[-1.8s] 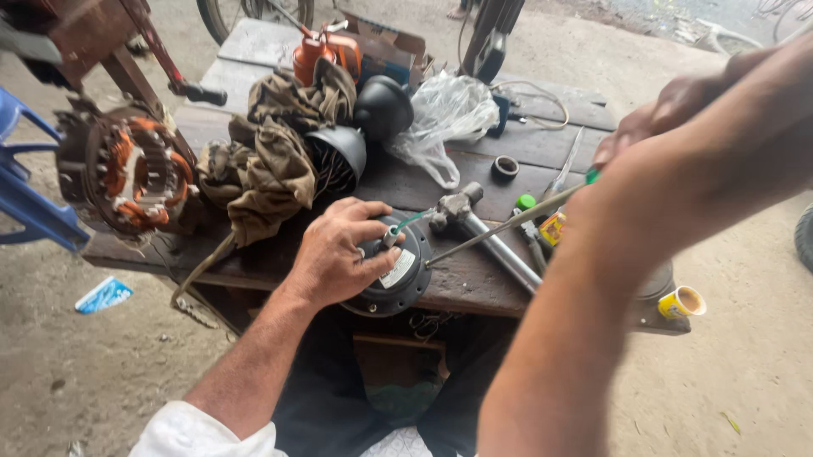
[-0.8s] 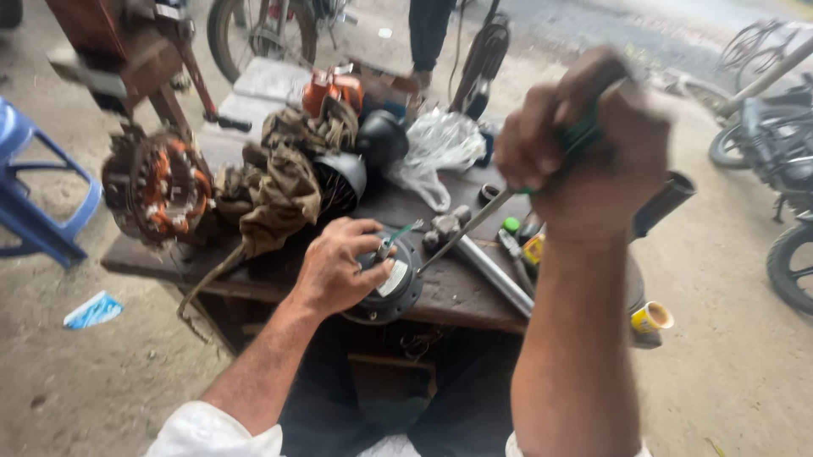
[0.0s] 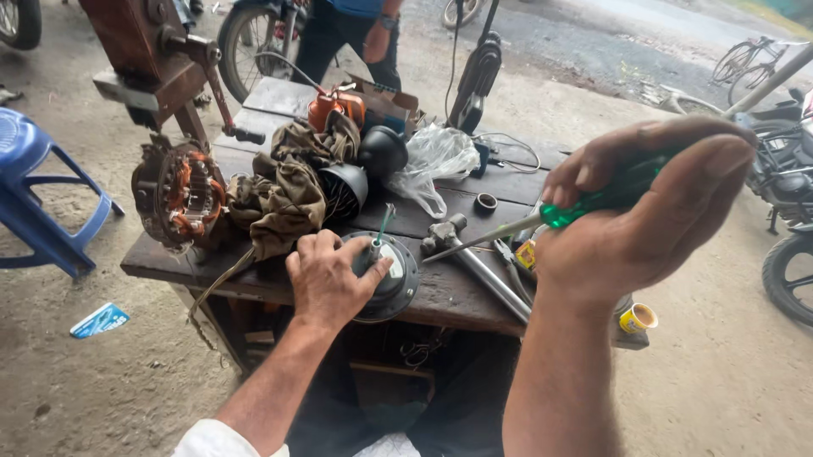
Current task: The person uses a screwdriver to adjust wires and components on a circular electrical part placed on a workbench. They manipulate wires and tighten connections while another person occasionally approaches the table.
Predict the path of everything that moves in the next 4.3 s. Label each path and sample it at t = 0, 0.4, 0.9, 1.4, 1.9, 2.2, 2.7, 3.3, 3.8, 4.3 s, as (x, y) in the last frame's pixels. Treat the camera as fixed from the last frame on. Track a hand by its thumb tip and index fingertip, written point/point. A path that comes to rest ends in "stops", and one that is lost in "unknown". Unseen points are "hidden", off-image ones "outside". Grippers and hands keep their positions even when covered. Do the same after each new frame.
long green-handled screwdriver: (540, 218) (510, 210) (488, 204) (477, 205) (546, 216) (508, 203) (494, 191) (501, 176) (491, 190) (486, 217)
left hand: (386, 267)/(363, 250) (390, 264)/(383, 242) (393, 266)/(389, 250) (394, 265)/(384, 255) (384, 272)/(357, 254) (391, 265)/(379, 247) (390, 269)/(388, 247) (395, 271)/(390, 263) (397, 268)/(391, 258) (394, 266)/(387, 257)
right hand: (718, 164)/(639, 165) (643, 131)/(581, 144) (566, 108)/(519, 146) (587, 96)/(535, 118) (729, 122)/(637, 147) (640, 110)/(573, 137) (598, 89)/(543, 120) (598, 95)/(542, 112) (577, 72)/(531, 114) (605, 90)/(557, 116)

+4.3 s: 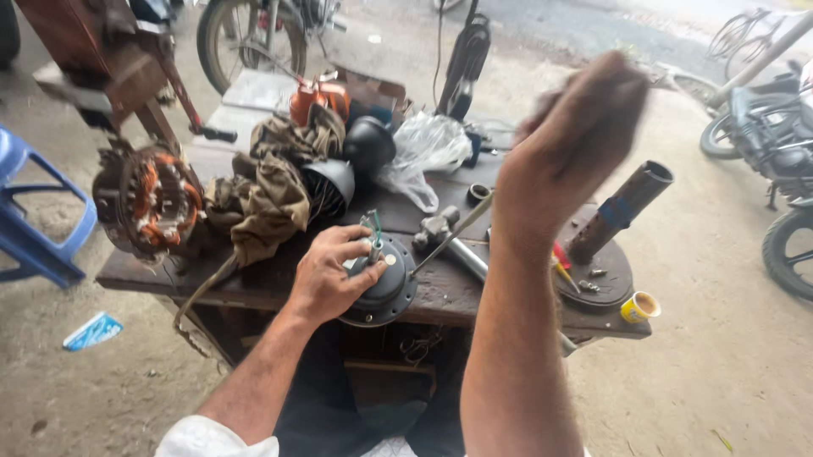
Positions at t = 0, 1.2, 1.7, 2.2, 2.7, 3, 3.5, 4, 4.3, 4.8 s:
long green-handled screwdriver: (476, 213) (504, 218) (482, 220) (465, 230) (489, 187) (491, 190) (488, 200) (495, 177) (485, 209) (501, 177)
left hand: (385, 266)/(377, 256) (380, 265)/(360, 237) (382, 267)/(382, 250) (379, 263)/(369, 253) (379, 266)/(369, 257) (379, 262)/(369, 252) (380, 265)/(368, 258) stops
right hand: (603, 66)/(550, 98) (658, 111)/(576, 144) (559, 121)/(517, 159) (587, 93)/(554, 121) (593, 93)/(533, 113) (581, 69)/(529, 105) (617, 81)/(562, 97) (588, 81)/(536, 113) (619, 75)/(567, 104) (552, 97)/(529, 126)

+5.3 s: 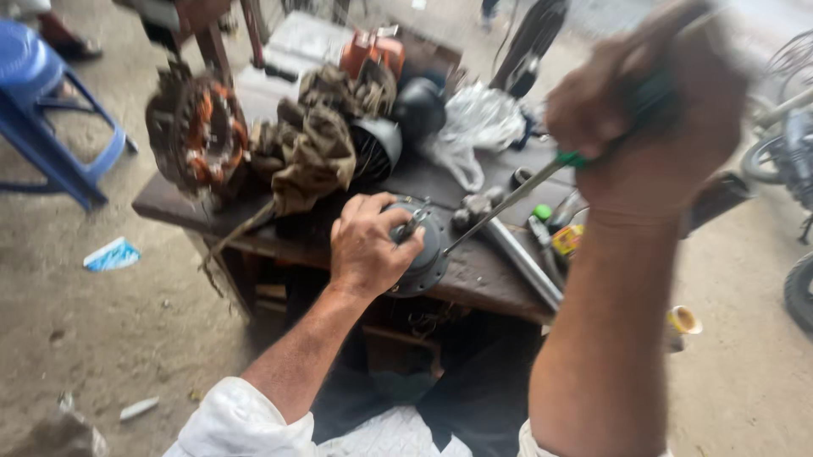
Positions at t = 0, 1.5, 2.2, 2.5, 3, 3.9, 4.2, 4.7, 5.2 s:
round dark grey fan motor: (409, 249) (406, 251) (399, 251) (400, 249) (395, 246) (407, 251) (454, 309) (512, 362) (470, 341)
long green-handled screwdriver: (559, 163) (560, 194) (585, 185) (649, 201) (483, 185) (457, 193) stops
left hand: (420, 235)/(410, 224) (421, 241)/(412, 226) (414, 234)/(405, 221) (403, 228)/(406, 221) (412, 240)/(395, 206) (443, 197)/(435, 218) (450, 257)/(457, 272) (470, 282)/(477, 317) (504, 345)/(476, 315)
right hand: (715, 31)/(645, 83) (760, 61)/(652, 111) (793, 83)/(675, 108) outside/(770, 156) (506, 183)/(508, 192) (430, 317)/(426, 316) (463, 298)/(426, 290) (592, 352)/(559, 319) (494, 325)/(462, 303)

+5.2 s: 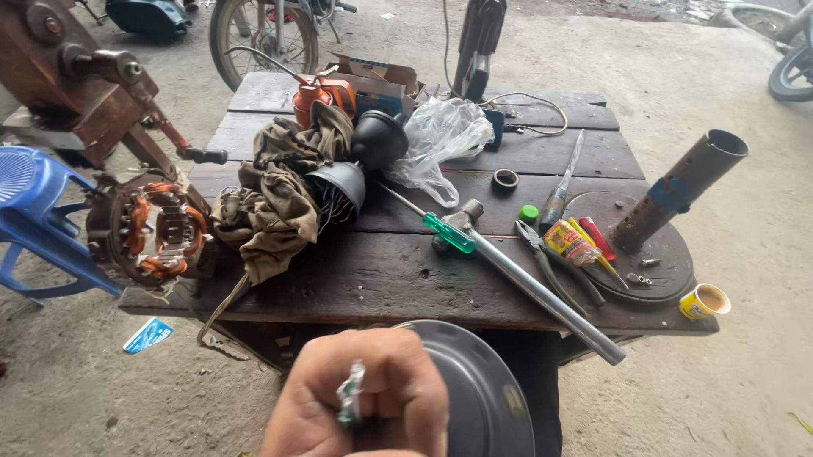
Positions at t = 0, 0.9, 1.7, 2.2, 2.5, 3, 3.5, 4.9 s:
round dark grey fan motor: (451, 396) (435, 399) (419, 381) (428, 383) (401, 338) (391, 267) (396, 258) (396, 257)
left hand: (437, 440)/(417, 395) (259, 376)/(333, 389) (319, 372)/(349, 369) (315, 360)/(351, 366) (416, 325)/(396, 326) (428, 225)/(413, 238) (394, 235)/(397, 203) (405, 249)/(401, 201)
right hand: (492, 356)/(456, 336) (505, 352)/(475, 325) (452, 354)/(418, 332) (449, 353)/(416, 327) (459, 332)/(440, 312) (426, 284)/(435, 263) (433, 289)/(442, 264) (433, 275)/(443, 269)

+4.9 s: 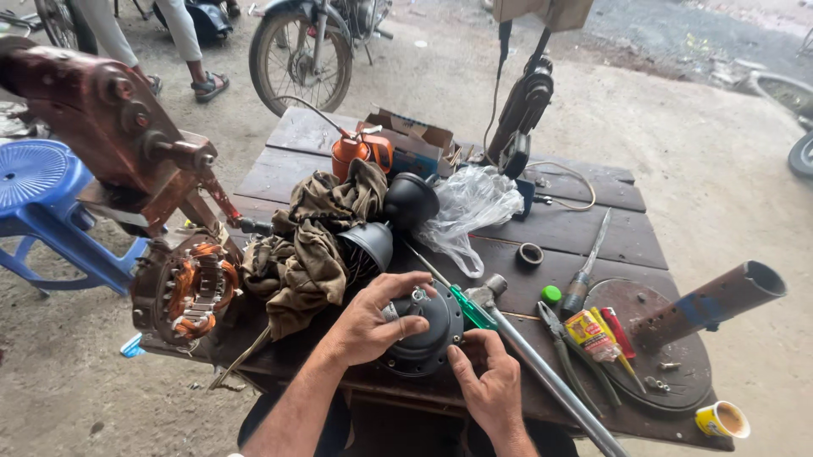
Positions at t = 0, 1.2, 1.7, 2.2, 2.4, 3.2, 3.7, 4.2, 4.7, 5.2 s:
left hand: (429, 329)/(429, 275) (434, 348)/(421, 276) (425, 306)/(428, 294) (423, 316)/(434, 295) (427, 311)/(427, 295) (426, 327)/(415, 307) (421, 318)/(426, 305) (428, 321)/(431, 317) (426, 340)/(428, 319) (421, 336)/(419, 322)
right hand: (450, 348)/(460, 340) (454, 345)/(460, 342) (456, 339)/(463, 334) (457, 339)/(462, 338) (455, 343)/(462, 339) (454, 358)/(459, 354) (463, 371)/(466, 365) (617, 368)/(632, 358) (607, 365)/(620, 363) (684, 402)/(723, 423)

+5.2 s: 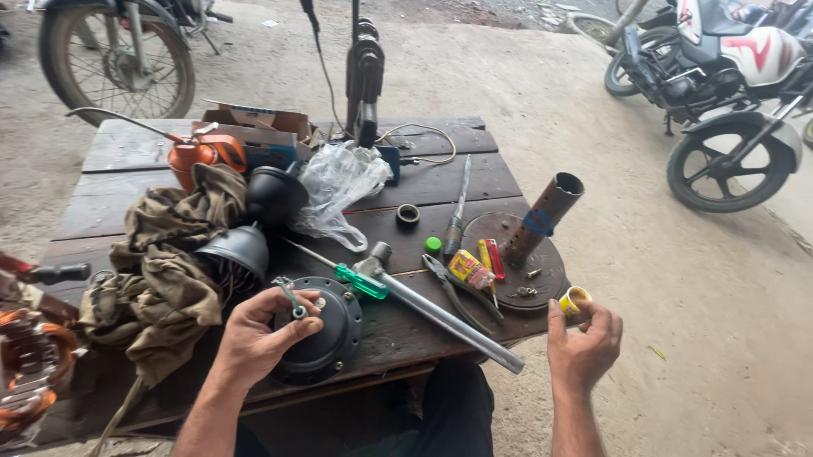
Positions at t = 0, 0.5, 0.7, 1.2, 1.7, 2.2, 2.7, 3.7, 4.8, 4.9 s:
small yellow tester screwdriver: (489, 268) (489, 268) (489, 268) (489, 268) (478, 264) (502, 281) (368, 390) (356, 371) (370, 352) (367, 354)
left hand: (316, 326)/(312, 313) (323, 319)/(316, 290) (326, 314)/(321, 307) (322, 314)/(319, 292) (315, 323)/(310, 298) (289, 329)/(286, 312) (370, 384)/(378, 354) (313, 310)/(317, 301) (314, 313)/(319, 293) (314, 313)/(321, 296)
right hand: (552, 302)/(580, 308) (498, 306)/(521, 299) (483, 296)/(502, 287) (485, 296)/(500, 268) (474, 292)/(493, 262) (504, 296)/(521, 270) (392, 401)/(384, 381) (367, 375)/(348, 371) (378, 361)/(365, 347) (375, 361)/(361, 349)

